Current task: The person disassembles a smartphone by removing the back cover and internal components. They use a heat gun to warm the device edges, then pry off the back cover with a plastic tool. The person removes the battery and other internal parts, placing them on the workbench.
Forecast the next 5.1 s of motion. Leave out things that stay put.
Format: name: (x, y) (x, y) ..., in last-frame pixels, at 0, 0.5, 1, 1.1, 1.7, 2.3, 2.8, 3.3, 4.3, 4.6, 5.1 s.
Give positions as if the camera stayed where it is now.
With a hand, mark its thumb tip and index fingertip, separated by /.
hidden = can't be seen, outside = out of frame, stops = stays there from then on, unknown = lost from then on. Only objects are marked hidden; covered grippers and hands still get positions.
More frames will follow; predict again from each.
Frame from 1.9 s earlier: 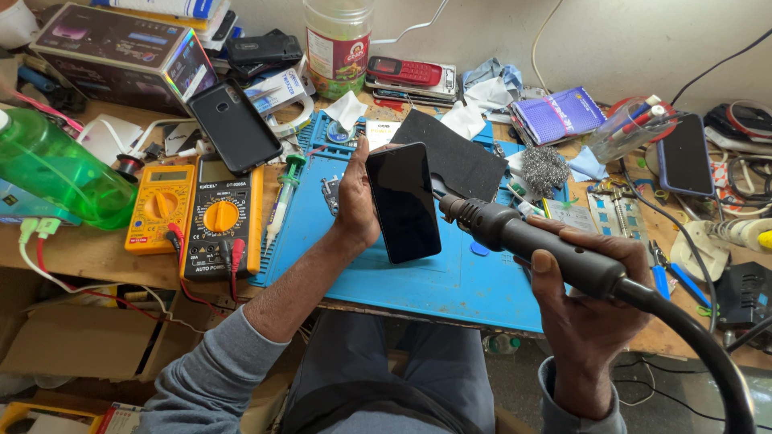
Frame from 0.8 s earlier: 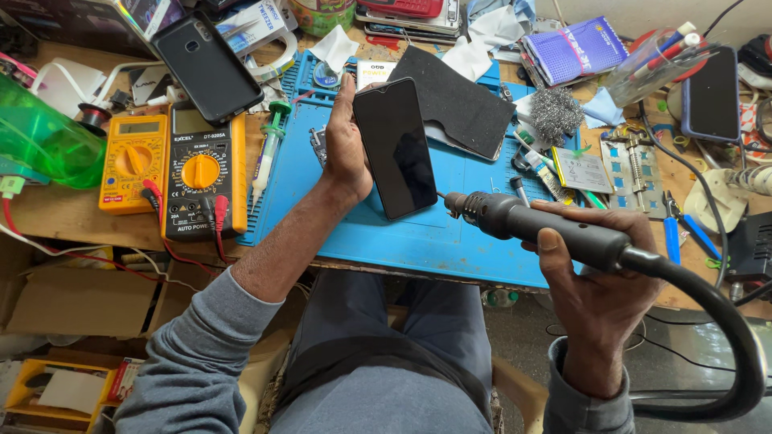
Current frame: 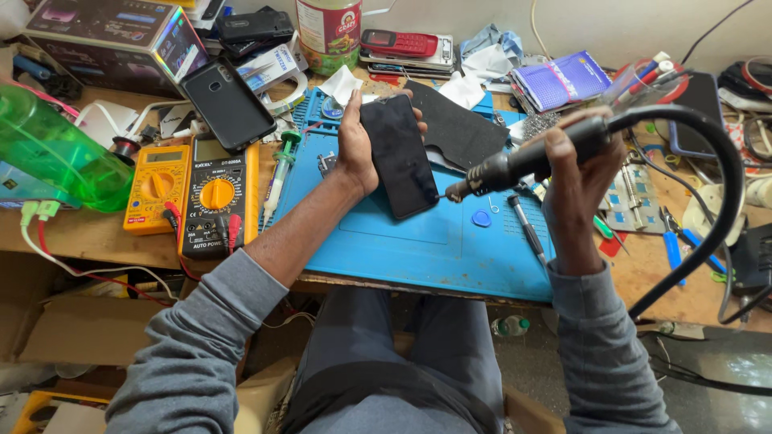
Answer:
black heat gun with hose: (531, 159) (506, 182) (498, 162) (501, 156) (498, 112) (485, 74) (497, 69) (521, 65) (540, 66) (544, 70) (552, 70)
left hand: (353, 89)/(408, 95) (351, 90)/(411, 92) (353, 91)/(411, 90) (356, 93)/(411, 90) (335, 91)/(411, 88) (339, 93)/(415, 92) (348, 94)/(415, 106) (356, 94)/(417, 108) stops
right hand: (554, 132)/(560, 134) (528, 159)/(540, 148) (531, 130)/(532, 137) (533, 126)/(534, 132) (532, 79)/(541, 81) (523, 41)/(541, 34) (535, 34)/(554, 30) (562, 36)/(569, 34) (574, 34)/(580, 34) (581, 37)/(590, 32) (587, 38)/(596, 37)

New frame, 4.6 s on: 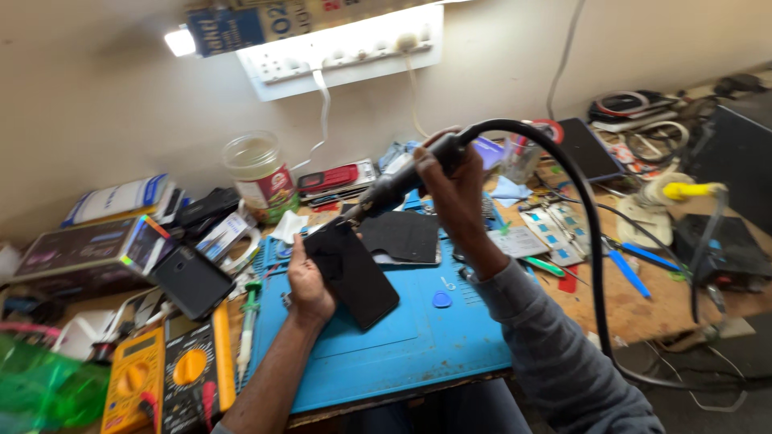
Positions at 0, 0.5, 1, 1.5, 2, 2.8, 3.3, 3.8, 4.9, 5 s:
black smartphone: (351, 274) (350, 275) (348, 273) (345, 271) (342, 272) (339, 271) (334, 270) (338, 269) stops
black heat gun with hose: (408, 178) (417, 175) (414, 175) (414, 181) (425, 188) (411, 207) (403, 214) (393, 224) (385, 198) (385, 197)
left hand: (295, 234)/(341, 224) (292, 235)/(337, 226) (289, 236)/(336, 225) (286, 233)/(334, 221) (284, 233)/(333, 221) (281, 236)/(328, 223) (278, 236)/(322, 223) (280, 233)/(323, 218) stops
right hand: (419, 153)/(426, 147) (424, 151)/(432, 148) (423, 151)/(430, 149) (423, 158)/(434, 152) (426, 166)/(439, 162) (401, 188)/(412, 185) (392, 200)/(399, 194) (381, 202)/(384, 197) (393, 178)/(400, 174) (392, 179)/(401, 174)

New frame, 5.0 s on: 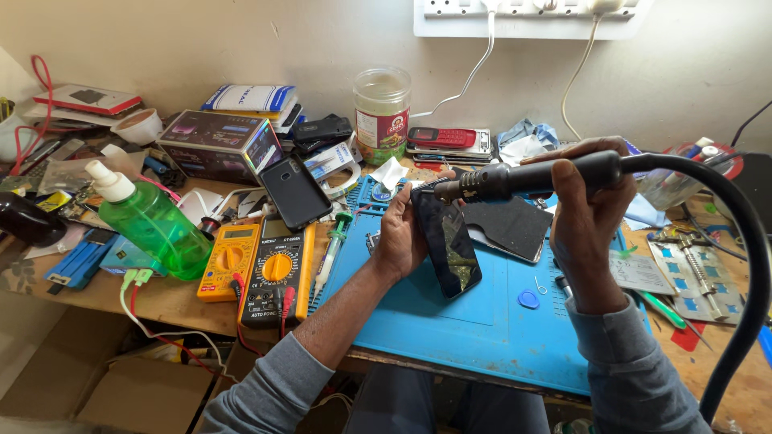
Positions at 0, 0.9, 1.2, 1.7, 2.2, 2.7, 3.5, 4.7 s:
black smartphone: (446, 240) (441, 236) (435, 232) (433, 225) (417, 230) (437, 233) (440, 247) (335, 195)
black heat gun with hose: (531, 178) (547, 168) (551, 172) outside outside outside stops
large flat black panel: (503, 225) (503, 225) (503, 225) (503, 225) (503, 225) (503, 225) (503, 225) (474, 198)
left hand: (405, 181)/(450, 176) (399, 181)/(448, 175) (395, 182)/(439, 179) (390, 184)/(438, 184) (373, 191)/(423, 188) (382, 189)/(440, 188) (391, 194)/(448, 191) (255, 199)/(292, 153)
right hand: (561, 161)/(570, 157) (583, 150)/(592, 150) (586, 160)/(595, 157) outside outside outside outside (525, 233)/(509, 206)

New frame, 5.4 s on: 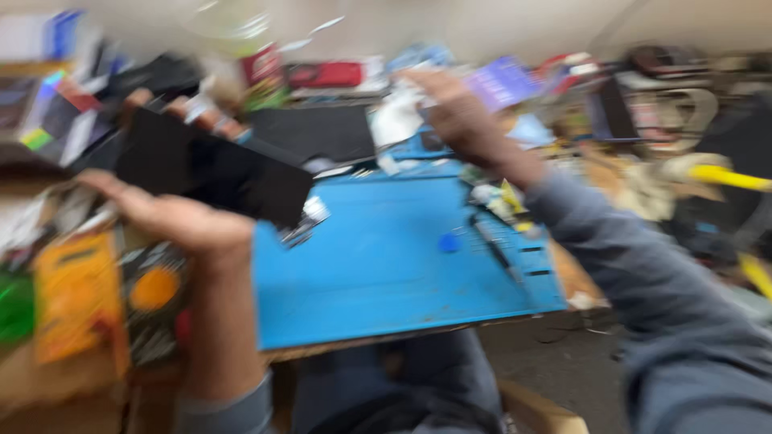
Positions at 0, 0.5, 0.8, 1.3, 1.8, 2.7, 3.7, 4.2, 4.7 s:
black smartphone: (214, 168) (158, 158) (164, 156) (299, 168) (341, 192) (343, 186) (335, 190) (355, 198) (356, 202)
small silver and black phone part: (306, 218) (297, 212) (312, 204) (363, 131) (342, 127) stops
steel wool ball: (514, 146) (514, 146) (514, 146) (514, 146) (510, 148) (511, 46) (501, 41) (507, 52) (507, 52)
flat purple box: (503, 83) (503, 83) (503, 83) (503, 83) (503, 83) (494, 81) (488, 68) (507, 70) (507, 70)
thin black plastic card: hidden hidden hidden hidden hidden (504, 110) (504, 110) (492, 100) (486, 106)
left hand: (68, 171)/(133, 101) (19, 221)/(24, 120) (23, 222)/(30, 121) (188, 135)/(260, 94) (251, 135)/(325, 112) (260, 135)/(328, 112) (253, 138)/(321, 115) (280, 141)/(345, 123) (291, 135)/(367, 133)
right hand: (398, 107)/(387, 66) (323, 227)/(297, 185) (325, 215)/(302, 179) (396, 108)/(389, 89) (513, 140)/(522, 114) (525, 91)/(508, 61) (511, 87)/(503, 53) (482, 115)/(519, 91) (507, 98)/(496, 89)

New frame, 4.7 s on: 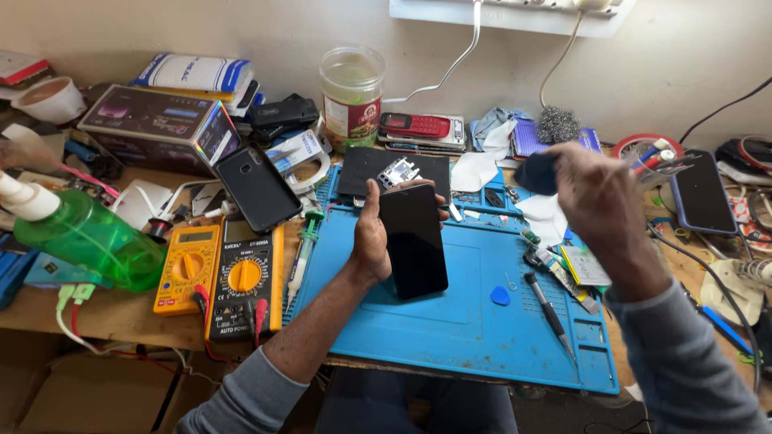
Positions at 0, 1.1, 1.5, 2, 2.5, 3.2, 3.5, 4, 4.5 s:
black smartphone: (413, 241) (439, 243) (443, 245) (436, 241) (438, 239) (440, 250) stops
thin black plastic card: (538, 174) (560, 88) (495, 264) (504, 254) (549, 235) (479, 158) (473, 166) (474, 170) (472, 173)
left hand: (368, 179)/(430, 185) (406, 173)/(468, 191) (418, 175)/(477, 198) (409, 171)/(464, 196) (416, 167)/(470, 194) (412, 180)/(469, 203) stops
right hand: (558, 168)/(547, 160) (554, 96)/(568, 95) (492, 268)/(488, 248) (495, 261)/(503, 239) (548, 236)/(556, 214) (473, 188)/(478, 165) (464, 193)/(467, 176) stops

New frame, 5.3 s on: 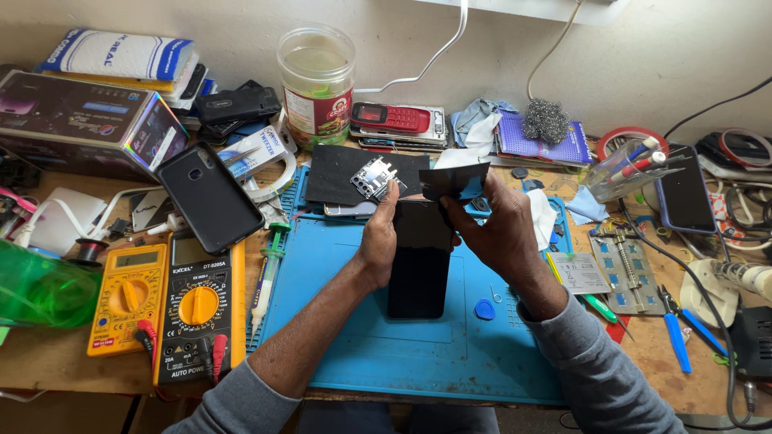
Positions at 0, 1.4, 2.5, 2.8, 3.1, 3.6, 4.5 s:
black smartphone: (420, 259) (404, 236) stops
thin black plastic card: (454, 182) (473, 172) (471, 213) (470, 214) (469, 215) (465, 219) (465, 232)
left hand: (389, 181)/(449, 209) (345, 177)/(410, 175) (345, 180)/(405, 178) (346, 181)/(405, 180) (346, 181)/(405, 180) (345, 180)/(405, 179) (350, 183)/(413, 183)
right hand: (445, 201)/(456, 178) (443, 196)/(442, 194) (442, 230)/(441, 233) (441, 230)/(442, 232) (441, 231)/(442, 229) (437, 236)/(443, 241) (438, 238)/(443, 241)

